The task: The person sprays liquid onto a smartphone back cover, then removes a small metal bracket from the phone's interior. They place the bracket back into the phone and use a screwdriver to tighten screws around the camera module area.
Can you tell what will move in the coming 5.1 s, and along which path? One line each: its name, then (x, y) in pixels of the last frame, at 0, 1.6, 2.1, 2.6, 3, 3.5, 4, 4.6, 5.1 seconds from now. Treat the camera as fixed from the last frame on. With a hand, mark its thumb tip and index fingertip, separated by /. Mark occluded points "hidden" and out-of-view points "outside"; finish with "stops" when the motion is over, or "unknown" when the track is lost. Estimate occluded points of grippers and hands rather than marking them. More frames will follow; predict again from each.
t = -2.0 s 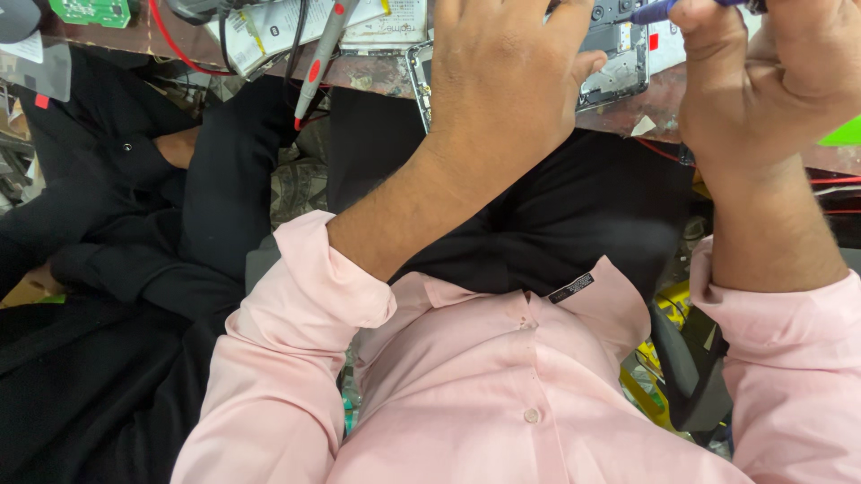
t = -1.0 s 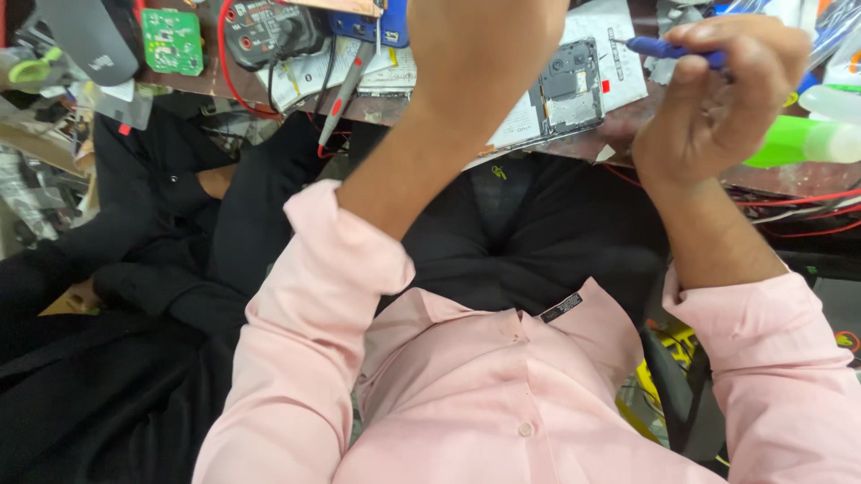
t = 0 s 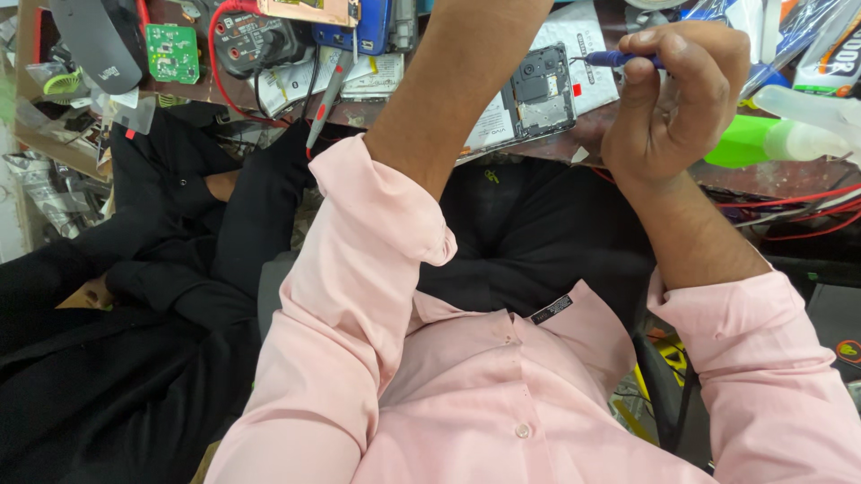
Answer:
blue precision screwdriver: (626, 59) (613, 62) (609, 62) (611, 61) (614, 61) (638, 70) (639, 71) (634, 74) (632, 75)
left hand: (480, 10)/(470, 10) outside unknown
right hand: (637, 58)/(665, 38) (626, 56)/(651, 41) (616, 54)/(642, 39) (622, 55)/(650, 36) (635, 64)/(668, 38) (666, 73)/(723, 35) (664, 76)/(715, 35) (657, 78)/(703, 37) (645, 81)/(689, 48)

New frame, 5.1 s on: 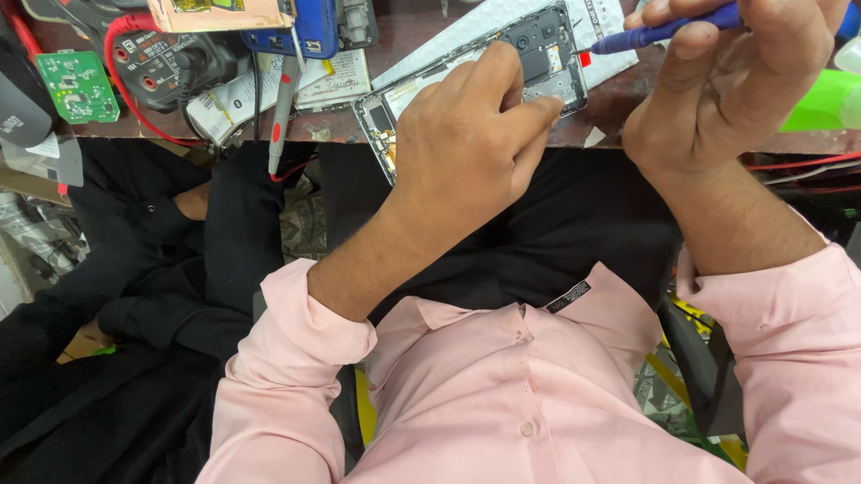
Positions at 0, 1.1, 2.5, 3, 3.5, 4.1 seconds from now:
blue precision screwdriver: (665, 31) hidden (625, 49) (616, 52) stops

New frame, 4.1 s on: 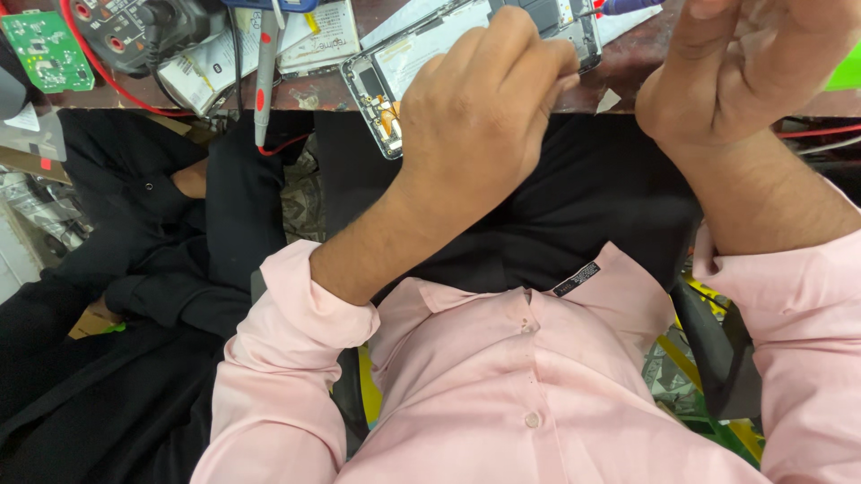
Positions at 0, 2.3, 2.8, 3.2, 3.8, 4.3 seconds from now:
blue precision screwdriver: (632, 3) hidden hidden hidden (662, 42) (649, 52)
left hand: (568, 79)/(559, 66) (537, 76)/(548, 47) (537, 84)/(556, 52) (549, 86)/(559, 61) (564, 83)/(553, 62) (563, 89)/(545, 72)

